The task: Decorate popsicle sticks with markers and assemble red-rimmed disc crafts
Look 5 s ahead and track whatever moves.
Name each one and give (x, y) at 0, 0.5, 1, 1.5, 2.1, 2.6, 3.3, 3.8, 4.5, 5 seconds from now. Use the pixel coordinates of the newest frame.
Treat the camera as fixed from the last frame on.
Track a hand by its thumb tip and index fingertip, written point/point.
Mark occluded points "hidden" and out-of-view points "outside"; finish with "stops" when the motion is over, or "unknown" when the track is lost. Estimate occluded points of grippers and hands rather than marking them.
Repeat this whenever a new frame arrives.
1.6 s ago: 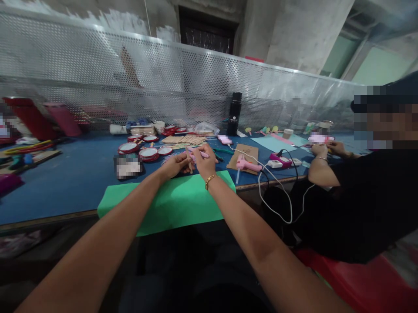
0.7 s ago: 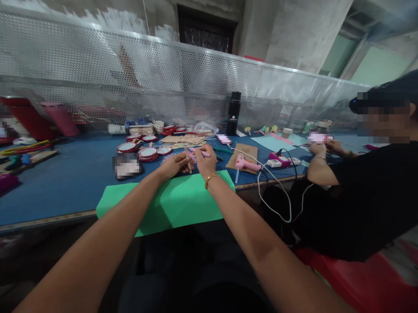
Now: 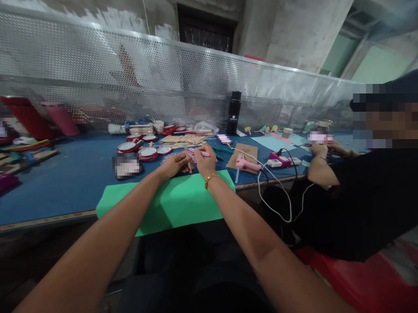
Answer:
pink marker: (203, 153) (201, 153) (201, 153) (203, 153) (201, 153) (203, 153) (203, 152) (201, 153) (197, 157) (194, 158)
right hand: (196, 149)/(196, 153) (196, 149)/(196, 154) (196, 150)/(195, 154) (197, 149)/(197, 154) (196, 150)/(196, 154) (197, 149)/(197, 153) (197, 148)/(197, 153) (195, 149)/(196, 154) (191, 157)/(190, 153) (185, 159)/(186, 154)

